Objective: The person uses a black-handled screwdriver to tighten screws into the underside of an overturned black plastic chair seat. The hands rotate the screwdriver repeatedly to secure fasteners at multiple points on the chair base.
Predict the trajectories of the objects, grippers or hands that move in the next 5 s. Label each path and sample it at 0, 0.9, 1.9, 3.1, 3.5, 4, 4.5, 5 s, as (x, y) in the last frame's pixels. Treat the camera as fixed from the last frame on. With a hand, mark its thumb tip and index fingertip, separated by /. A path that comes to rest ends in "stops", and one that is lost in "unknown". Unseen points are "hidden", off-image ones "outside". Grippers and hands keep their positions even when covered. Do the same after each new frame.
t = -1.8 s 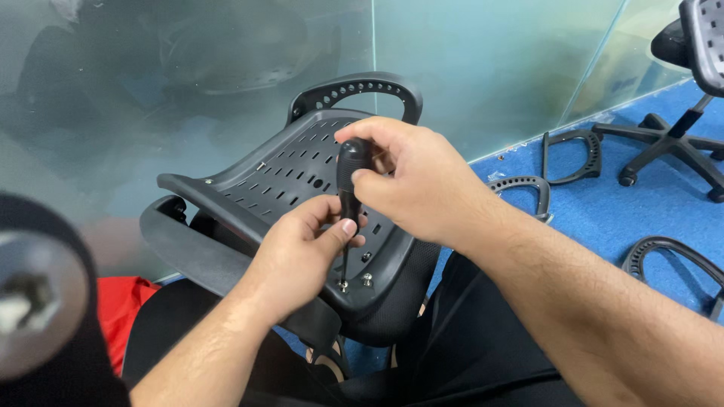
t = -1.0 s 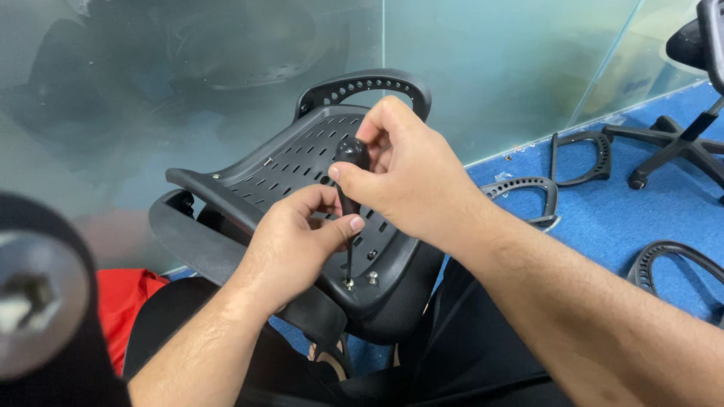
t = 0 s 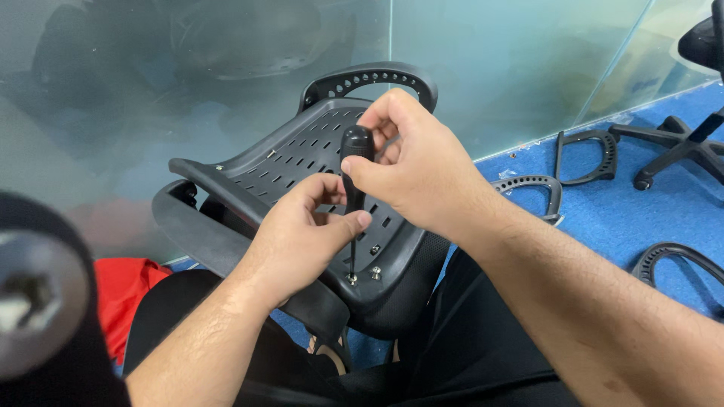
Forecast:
black-handled screwdriver: (355, 190) (350, 188) (348, 196) (358, 202) (370, 206) (363, 203) (369, 208) (368, 208)
left hand: (363, 218)/(357, 198) (353, 212)/(358, 208) (365, 225)/(359, 219) (368, 236)/(366, 227) (365, 242)/(368, 224) (371, 245)/(368, 235) (370, 241)/(371, 230) (371, 238)/(368, 223)
right hand: (351, 166)/(363, 131) (362, 161)/(337, 118) (348, 179)/(325, 137) (376, 193)/(347, 149) (367, 200)/(351, 150) (360, 197)/(346, 159) (359, 192)/(369, 167) (347, 205)/(385, 173)

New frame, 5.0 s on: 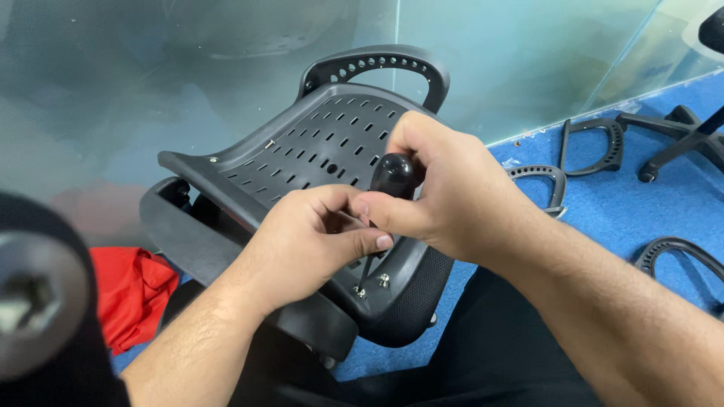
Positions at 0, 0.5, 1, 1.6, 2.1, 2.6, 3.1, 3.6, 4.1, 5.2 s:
black-handled screwdriver: (382, 209) (378, 206) (369, 200) (371, 201) (374, 202) (371, 202) (365, 199) (373, 199) stops
left hand: (385, 242)/(382, 225) (384, 233)/(381, 215) (379, 220)/(375, 208) (375, 213)/(379, 203) (376, 222)/(378, 204) (375, 221)/(372, 212) (376, 223)/(369, 201) (383, 224)/(375, 203) (383, 231)/(378, 208) (373, 229)/(381, 218)
right hand: (361, 207)/(402, 172) (363, 200)/(394, 180) (354, 192)/(384, 168) (351, 190)/(370, 166) (355, 194)/(386, 176) (357, 199)/(384, 181) (359, 196)/(380, 169) (360, 191)/(391, 159) (359, 196)/(387, 173) (360, 196)/(386, 173)

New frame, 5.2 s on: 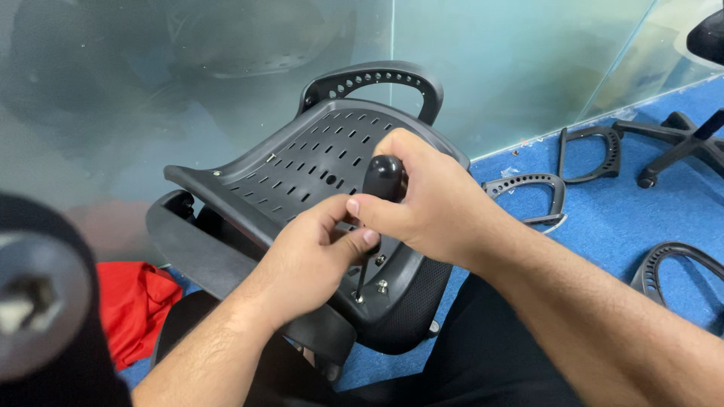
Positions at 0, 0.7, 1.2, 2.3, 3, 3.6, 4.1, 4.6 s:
black-handled screwdriver: (374, 209) (355, 206) (363, 207) (401, 207) (398, 211) stops
left hand: (370, 237)/(378, 225) (366, 223)/(375, 214) (369, 227)/(373, 218) (396, 238)/(391, 228) (398, 237)/(390, 236) (405, 237)/(398, 225) (403, 230)/(396, 211) (405, 237)/(391, 237)
right hand: (357, 204)/(382, 182) (369, 194)/(348, 154) (359, 207)/(344, 160) (400, 201)/(403, 168) (397, 195)/(389, 148) (393, 201)/(387, 173) stops

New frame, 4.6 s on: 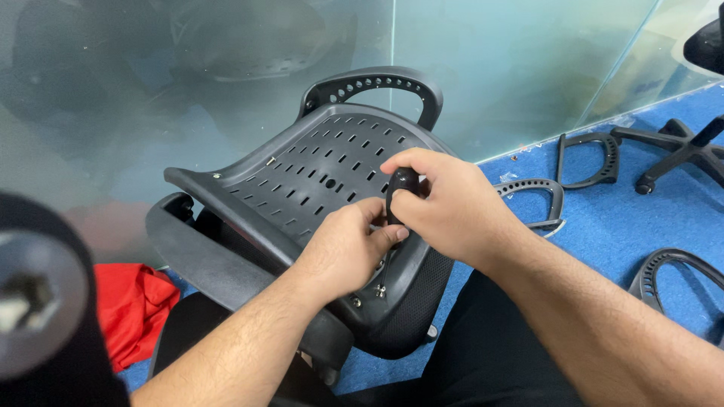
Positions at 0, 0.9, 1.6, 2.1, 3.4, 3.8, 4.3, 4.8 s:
left hand: (405, 234)/(390, 235) (414, 227)/(387, 215) (406, 224)/(396, 217) (409, 221)/(396, 211) (394, 220)/(400, 223) (406, 224)/(410, 228) (403, 222)/(399, 221) (404, 225)/(394, 222)
right hand: (399, 196)/(390, 172) (391, 190)/(406, 181) (395, 197)/(418, 181) (394, 195)/(408, 181) (403, 199)/(390, 173) (398, 195)/(407, 181) (391, 195)/(390, 166) (396, 197)/(382, 149)

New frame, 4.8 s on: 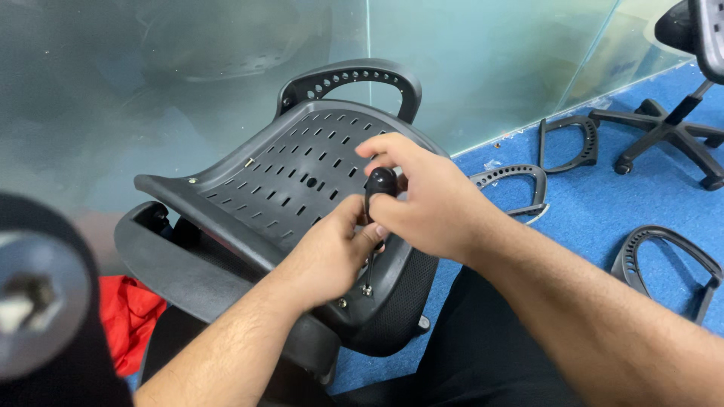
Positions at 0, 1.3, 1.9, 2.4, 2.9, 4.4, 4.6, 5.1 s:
right hand: (375, 199)/(359, 150) (378, 199)/(397, 182) (370, 195)/(387, 185) (372, 198)/(385, 184) (374, 203)/(396, 187) (370, 203)/(392, 184) (373, 194)/(359, 161) (368, 195)/(368, 165)

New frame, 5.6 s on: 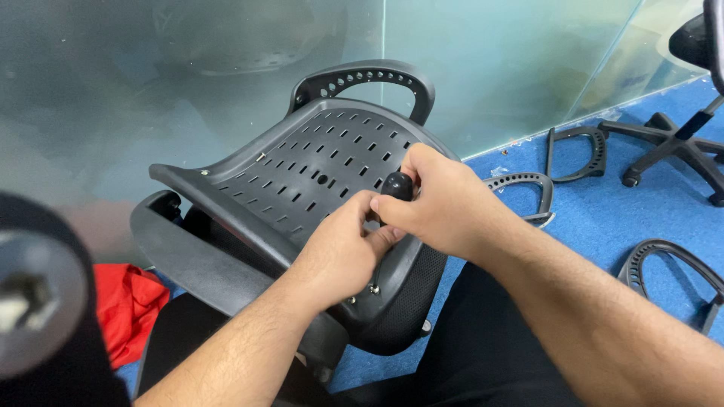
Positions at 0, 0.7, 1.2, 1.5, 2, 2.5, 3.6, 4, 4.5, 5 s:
left hand: (403, 226)/(391, 222) (392, 214)/(395, 207) (393, 214)/(395, 205) (399, 228)/(393, 216) (406, 230)/(399, 215) (405, 230)/(396, 216) (402, 237)/(393, 221) (393, 221)/(396, 219) (393, 219)/(396, 210) (390, 223)/(393, 217)
right hand: (385, 206)/(409, 193) (394, 203)/(389, 181) (398, 205)/(391, 177) (383, 202)/(410, 188) (382, 207)/(406, 192) (380, 206)/(411, 190) (384, 205)/(418, 194) (395, 213)/(389, 188) (394, 211)/(392, 191) (398, 208)/(383, 184)

